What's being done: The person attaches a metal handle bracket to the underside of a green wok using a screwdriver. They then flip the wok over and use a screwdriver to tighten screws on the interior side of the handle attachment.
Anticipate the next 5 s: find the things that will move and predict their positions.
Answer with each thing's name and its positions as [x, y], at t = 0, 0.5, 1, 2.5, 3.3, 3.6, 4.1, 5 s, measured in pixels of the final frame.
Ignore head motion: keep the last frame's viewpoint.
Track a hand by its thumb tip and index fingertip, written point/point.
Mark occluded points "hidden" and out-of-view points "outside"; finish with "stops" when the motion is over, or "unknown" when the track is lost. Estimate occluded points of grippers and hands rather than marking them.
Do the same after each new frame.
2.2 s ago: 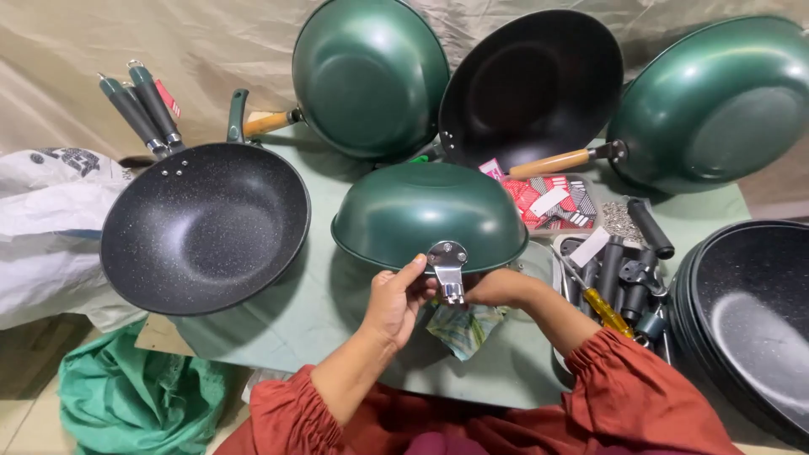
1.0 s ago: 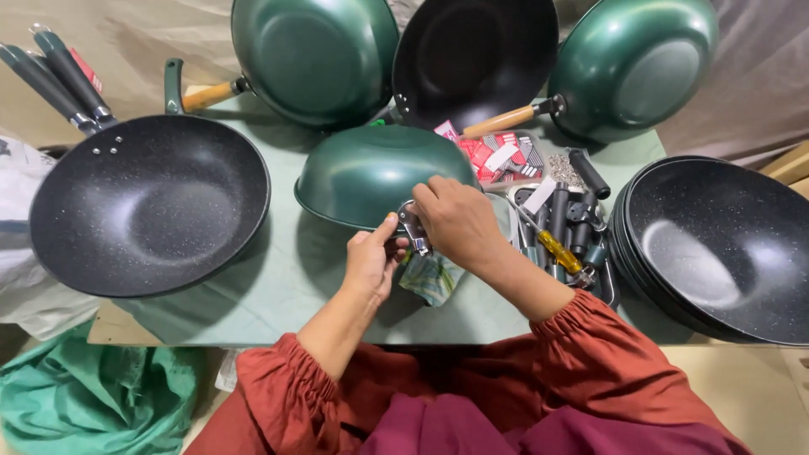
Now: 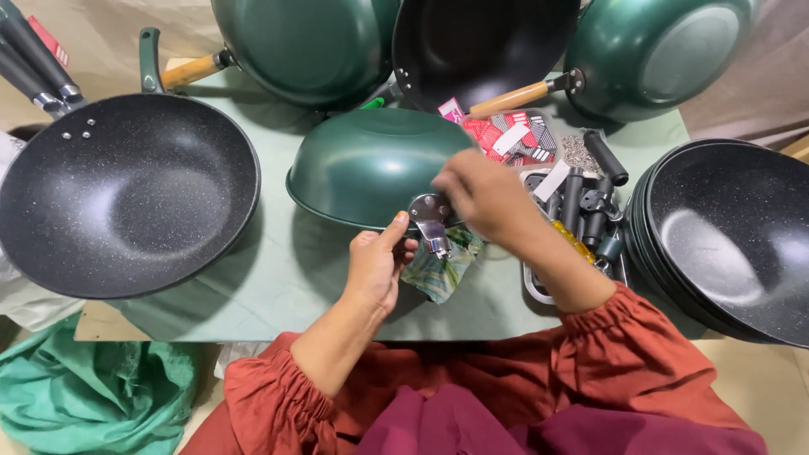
right hand: [435, 180]/[449, 184] [487, 218]/[493, 214] [469, 220]/[477, 213] [477, 209]/[484, 212] [472, 217]/[483, 213] [469, 218]/[480, 211] [482, 225]/[489, 217] [505, 167]/[498, 158]

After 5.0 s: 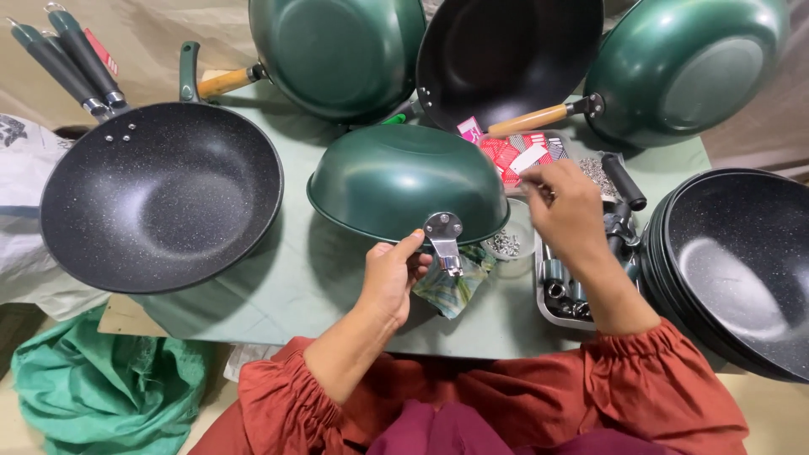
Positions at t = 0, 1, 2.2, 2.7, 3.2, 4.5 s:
left hand: [421, 231]/[412, 246] [419, 233]/[417, 245] [431, 234]/[429, 240] stops
right hand: [525, 186]/[519, 177] [446, 221]/[439, 223] [449, 223]/[442, 227] [449, 223]/[443, 222] [447, 218]/[446, 218] [432, 225]/[430, 228]

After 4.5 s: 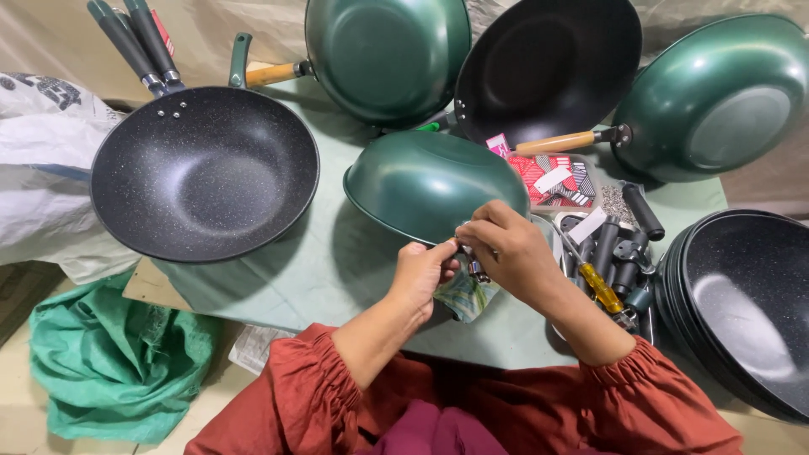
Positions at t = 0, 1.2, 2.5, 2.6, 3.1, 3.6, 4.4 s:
right hand: [465, 232]/[462, 235] [463, 233]/[460, 230] [461, 230]/[465, 242] [461, 229]/[460, 241] [464, 232]/[469, 244] [467, 232]/[465, 241] [465, 231]/[479, 247]

